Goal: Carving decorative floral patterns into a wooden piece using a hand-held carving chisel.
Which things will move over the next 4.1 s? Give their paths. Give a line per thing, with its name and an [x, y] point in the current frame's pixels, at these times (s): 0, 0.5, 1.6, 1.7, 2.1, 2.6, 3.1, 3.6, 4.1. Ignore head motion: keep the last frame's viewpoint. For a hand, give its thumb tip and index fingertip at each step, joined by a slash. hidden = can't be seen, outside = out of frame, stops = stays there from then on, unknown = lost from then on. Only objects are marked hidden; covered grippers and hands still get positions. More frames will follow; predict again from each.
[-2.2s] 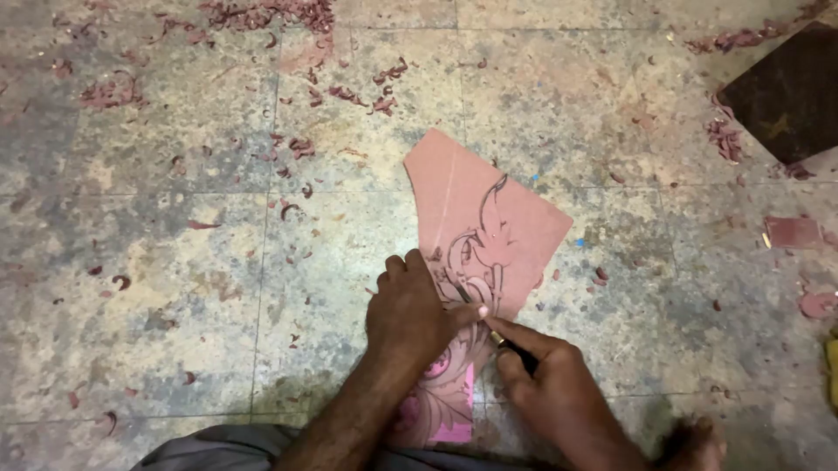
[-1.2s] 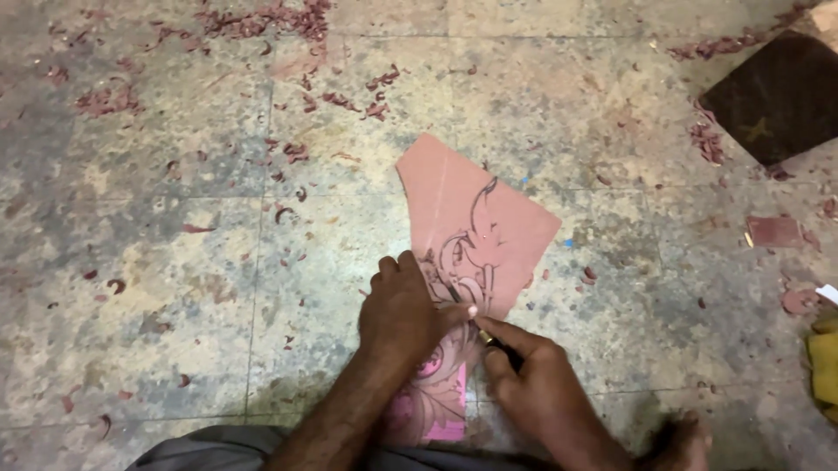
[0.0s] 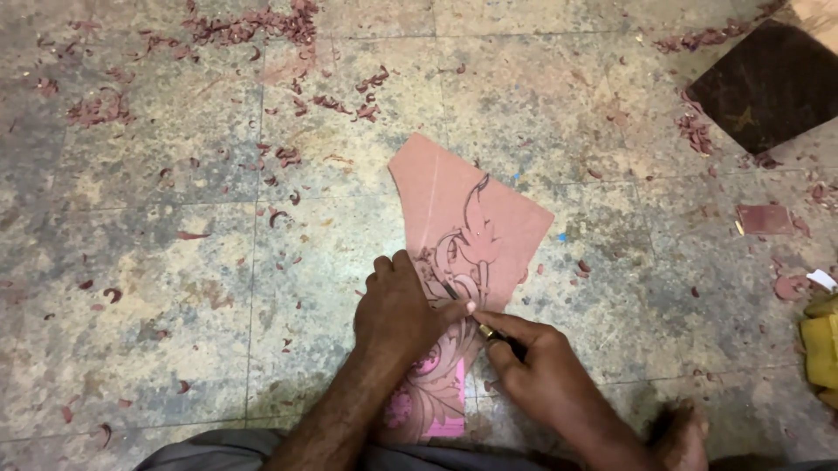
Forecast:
carving chisel with black handle and brass ferrule: [486, 330] [479, 328] [493, 304] [492, 302] [492, 304] [487, 328] [487, 344] [481, 334] [474, 326]
left hand: [469, 311]/[402, 266] [466, 309]/[405, 268] [443, 305]/[439, 292] [447, 317]/[443, 296] [443, 312]/[444, 306] [454, 305]/[450, 305] [469, 319]/[463, 336] [467, 309]/[464, 328] [464, 300]/[464, 320]
right hand: [494, 348]/[479, 315] [483, 348]/[471, 314] [497, 320]/[490, 287] [497, 322]/[490, 288] [495, 324]/[488, 291] [492, 353]/[480, 317] [487, 367]/[484, 328] [486, 356]/[477, 309] [477, 349]/[474, 304]

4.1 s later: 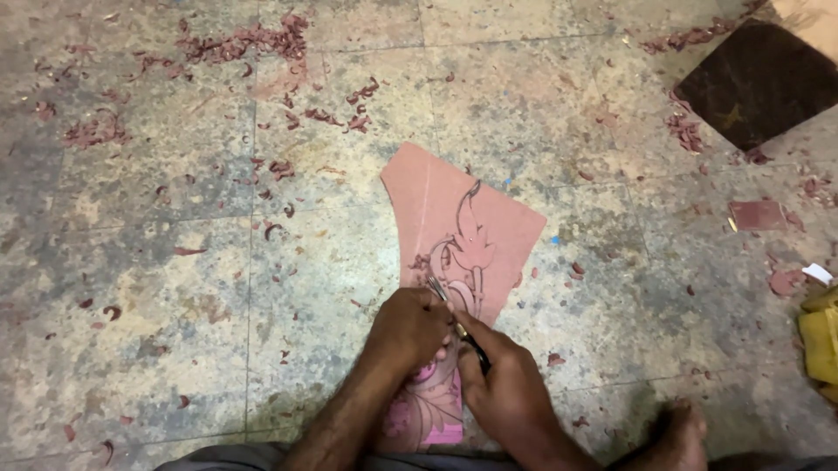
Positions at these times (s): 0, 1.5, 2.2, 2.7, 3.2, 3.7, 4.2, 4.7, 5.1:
carving chisel with black handle and brass ferrule: [461, 331] [476, 336] [468, 321] [484, 331] [470, 328] [478, 328] [482, 298] stops
left hand: [450, 306]/[451, 326] [458, 317]/[454, 325] [450, 302]/[455, 317] [467, 311]/[461, 323] [451, 305]/[449, 319] [460, 308]/[459, 318] [435, 314]/[433, 287] [436, 309]/[434, 302] [446, 309]/[454, 294]
right hand: [464, 353]/[460, 309] [479, 356]/[471, 321] [475, 343]/[462, 298] [495, 352]/[476, 325] [472, 345]/[465, 312] [481, 345]/[475, 311] [486, 315]/[482, 282] [479, 321]/[477, 289] [485, 316]/[486, 286]

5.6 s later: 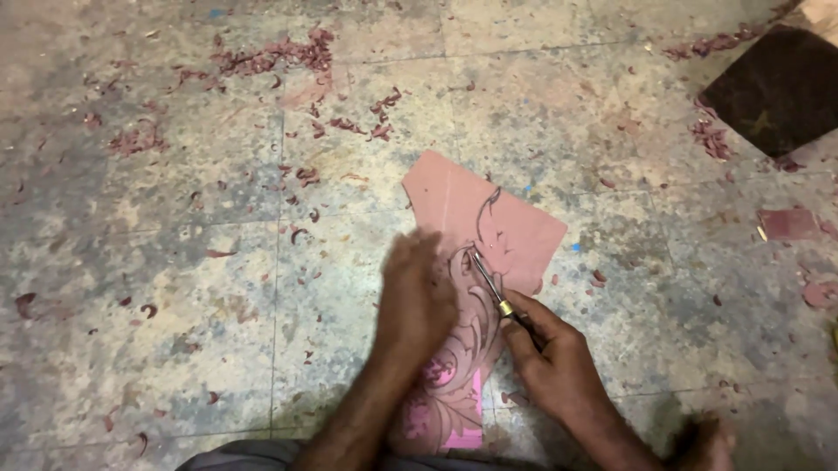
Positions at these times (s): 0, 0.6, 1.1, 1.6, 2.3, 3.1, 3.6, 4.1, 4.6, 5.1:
carving chisel with black handle and brass ferrule: [505, 309] [469, 331] [471, 332] [473, 329] [492, 306] stops
left hand: [434, 273]/[433, 235] [415, 269]/[419, 283] [459, 314]/[450, 320] [467, 312]/[460, 313] [425, 291]/[417, 268] [437, 321]/[435, 290] [441, 326]/[436, 291] [458, 329]/[450, 308] [458, 337]/[449, 300] [476, 338]/[446, 302]
right hand: [505, 327]/[501, 297] [469, 357]/[462, 318] [469, 356]/[466, 329] [472, 355]/[466, 330] [493, 329]/[490, 311] [495, 327]/[493, 309] [496, 327]/[494, 311] [499, 324]/[497, 306] [497, 326]/[495, 310] [495, 328]/[492, 313]

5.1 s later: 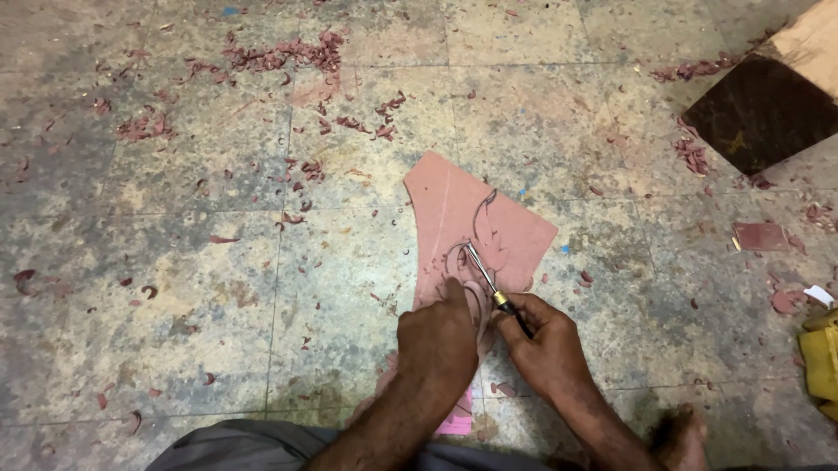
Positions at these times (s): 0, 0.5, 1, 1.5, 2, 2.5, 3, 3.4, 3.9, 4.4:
carving chisel with black handle and brass ferrule: [500, 298] [499, 299] [500, 301] [496, 304] [504, 300] [473, 258] [443, 226] [431, 234] [430, 240] [434, 241]
left hand: [481, 327]/[453, 292] [454, 338]/[440, 276] [474, 349]/[472, 329] [455, 333]/[443, 286] [432, 300]/[438, 254] [441, 263]/[448, 251] [448, 254]/[448, 247] [450, 255]/[437, 240] [452, 260]/[440, 243] [454, 262]/[444, 245]
right hand: [499, 319]/[495, 305] [499, 319]/[496, 306] [498, 317]/[493, 307] [495, 322]/[492, 308] [504, 319]/[501, 306] [482, 261]/[477, 265] [419, 187]/[425, 179] [362, 192]/[384, 189] [325, 182]/[366, 213] [348, 203]/[382, 226]

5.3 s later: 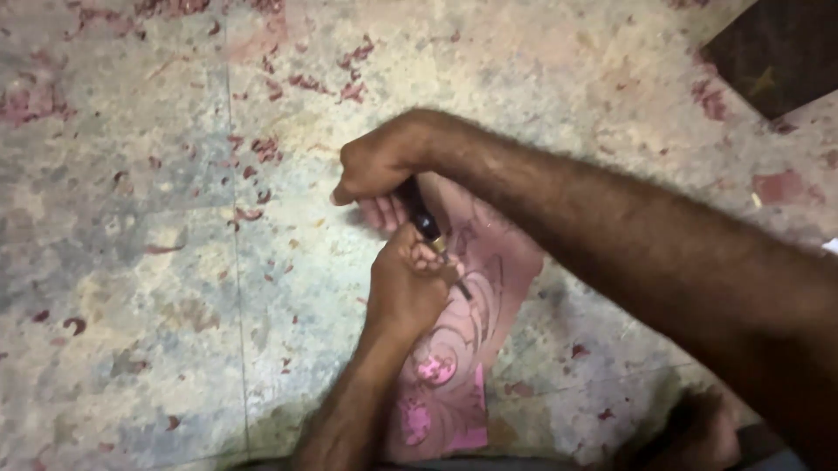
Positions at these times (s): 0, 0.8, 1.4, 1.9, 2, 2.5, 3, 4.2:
carving chisel with black handle and brass ferrule: [439, 243] [450, 250] [431, 235] [443, 231] [446, 232] [449, 231] [457, 235] [366, 196]
left hand: [460, 267]/[445, 250] [470, 275]/[457, 255] [452, 265]/[446, 237] [466, 268]/[462, 257] [468, 267]/[463, 253] [470, 262]/[466, 248] [472, 266]/[472, 249] [399, 223]/[381, 209]
right hand: [333, 198]/[375, 225] [340, 153]/[352, 183] [397, 211]/[405, 216] [419, 224]/[436, 222] [418, 226]/[435, 226] [422, 228]/[434, 223] [431, 228]/[437, 224] [485, 338]/[460, 289]

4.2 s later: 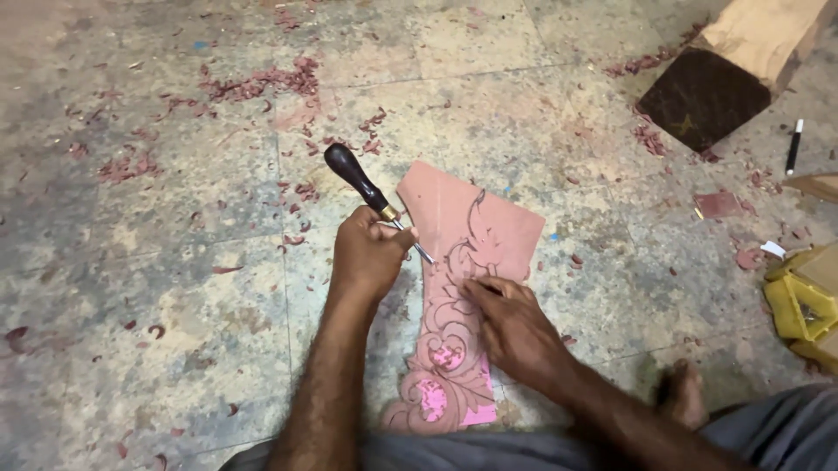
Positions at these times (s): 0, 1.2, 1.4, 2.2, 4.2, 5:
carving chisel with black handle and brass ferrule: [389, 213] [387, 206] [385, 206] [544, 352] [548, 336] [541, 316]
left hand: [414, 232]/[400, 223] [409, 225]/[392, 222] [408, 225]/[391, 223] [528, 344]/[540, 334] outside [480, 321]/[468, 298]
right hand: [488, 321]/[465, 282] [465, 321]/[451, 272] [470, 318]/[455, 273] [560, 371]/[543, 377] [551, 370]/[537, 351] [544, 346]/[536, 340]

